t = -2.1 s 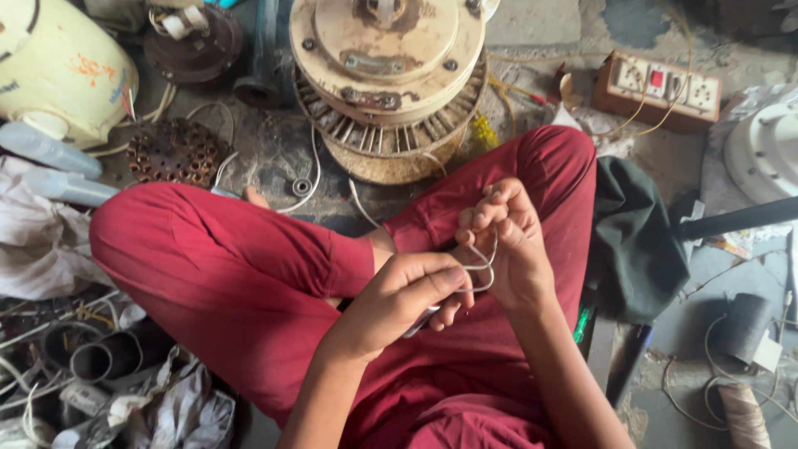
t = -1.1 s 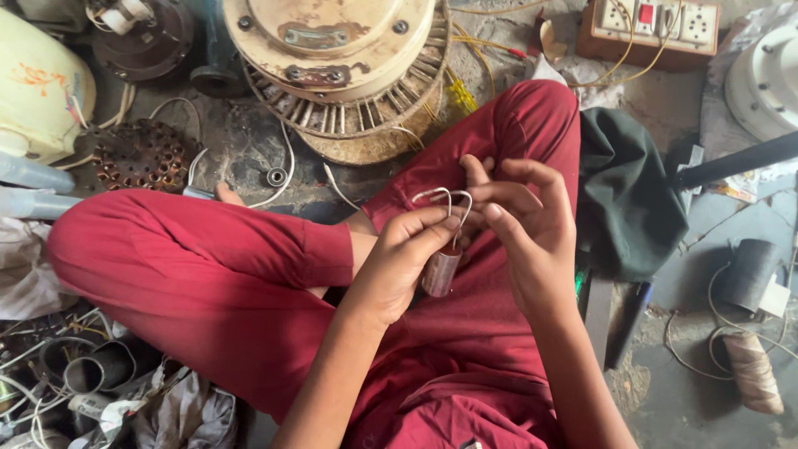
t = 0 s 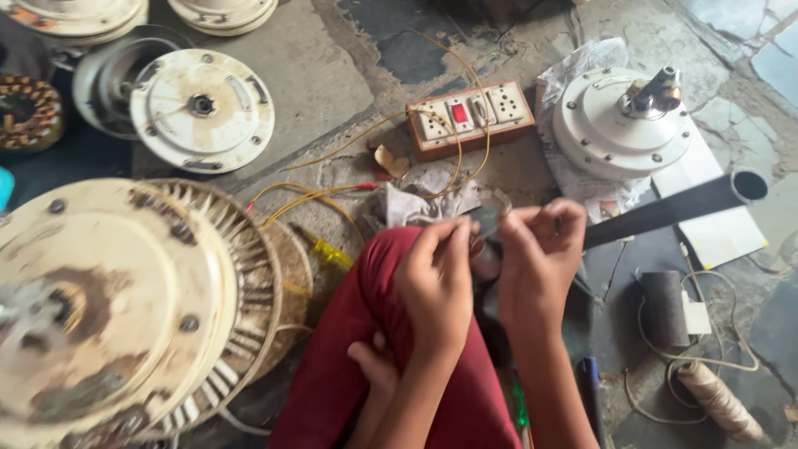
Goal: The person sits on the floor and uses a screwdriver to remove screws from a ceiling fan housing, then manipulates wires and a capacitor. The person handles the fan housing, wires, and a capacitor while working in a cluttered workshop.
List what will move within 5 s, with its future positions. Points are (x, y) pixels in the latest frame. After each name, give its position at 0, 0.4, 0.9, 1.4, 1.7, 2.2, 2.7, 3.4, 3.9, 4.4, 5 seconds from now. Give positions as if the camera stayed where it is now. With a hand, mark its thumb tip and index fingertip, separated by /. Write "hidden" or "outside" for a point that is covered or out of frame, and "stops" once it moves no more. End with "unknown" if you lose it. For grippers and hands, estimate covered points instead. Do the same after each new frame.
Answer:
silver capacitor with white wires: (484, 258) (519, 146) (520, 138) (516, 136) (516, 132) (519, 137) (518, 138) (516, 139) (512, 140) (527, 136) hidden
left hand: (461, 233)/(465, 226) (501, 119)/(501, 120) (503, 126)/(503, 126) (509, 122)/(507, 125) (506, 118)/(506, 121) (508, 118)/(508, 118) (508, 116)/(509, 115) (504, 118)/(508, 117) (500, 120)/(506, 120) (517, 114)/(519, 117) (426, 276)/(428, 272)
right hand: (512, 225)/(549, 215) (536, 111)/(567, 112) (527, 116)/(559, 112) (521, 114)/(552, 111) (527, 110)/(558, 110) (531, 109)/(562, 112) (528, 109)/(557, 112) (535, 109)/(564, 115) (536, 116)/(567, 120) (551, 113)/(580, 119) (475, 323)/(500, 287)

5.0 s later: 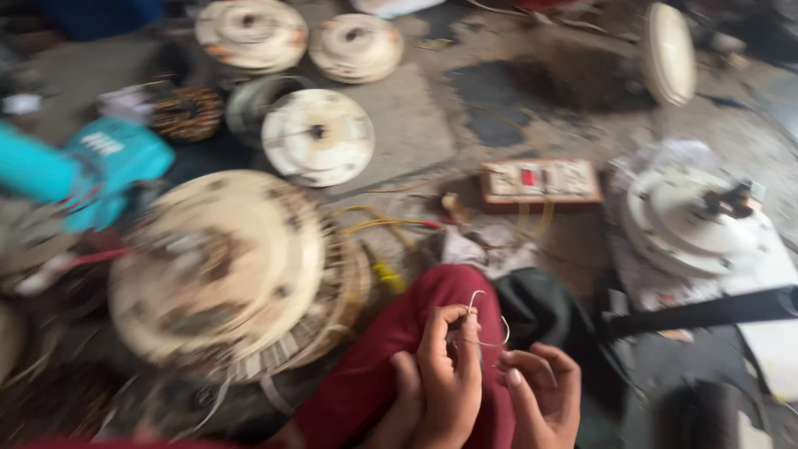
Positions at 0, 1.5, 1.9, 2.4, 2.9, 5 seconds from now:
silver capacitor with white wires: hidden (228, 288) (221, 280) (204, 278) (171, 291) hidden
left hand: (474, 321)/(476, 319) (150, 298)/(147, 301) (161, 299)/(146, 292) (187, 330)/(145, 295) (187, 326)/(110, 298) unknown
right hand: (510, 376)/(535, 349) (239, 284)/(241, 264) (236, 289)/(240, 260) (214, 301)/(227, 260) (218, 292)/(224, 236) outside

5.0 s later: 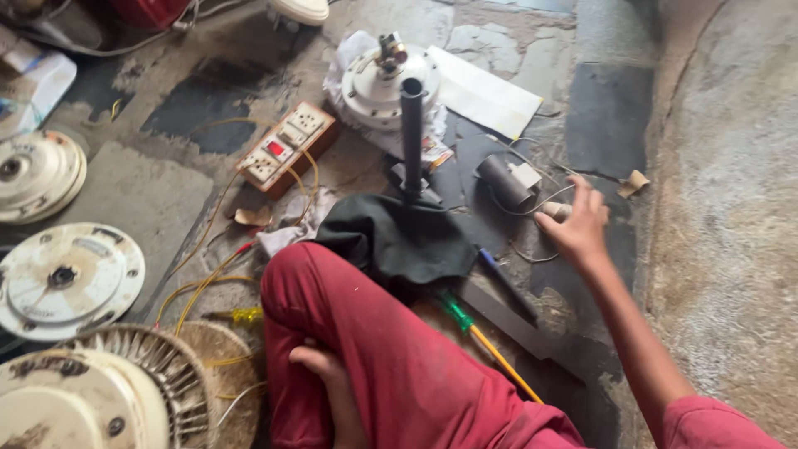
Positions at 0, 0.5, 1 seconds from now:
dark green cloth: (397, 243) (422, 243) (439, 247)
spool of beige thread: (557, 211) (511, 151) (527, 122)
dark grey cylinder: (504, 182) (465, 154) (486, 121)
white charger with cable: (525, 176) (485, 135) (494, 93)
right hand: (530, 217)/(562, 179) (494, 153)/(518, 138) (447, 217)/(446, 215)

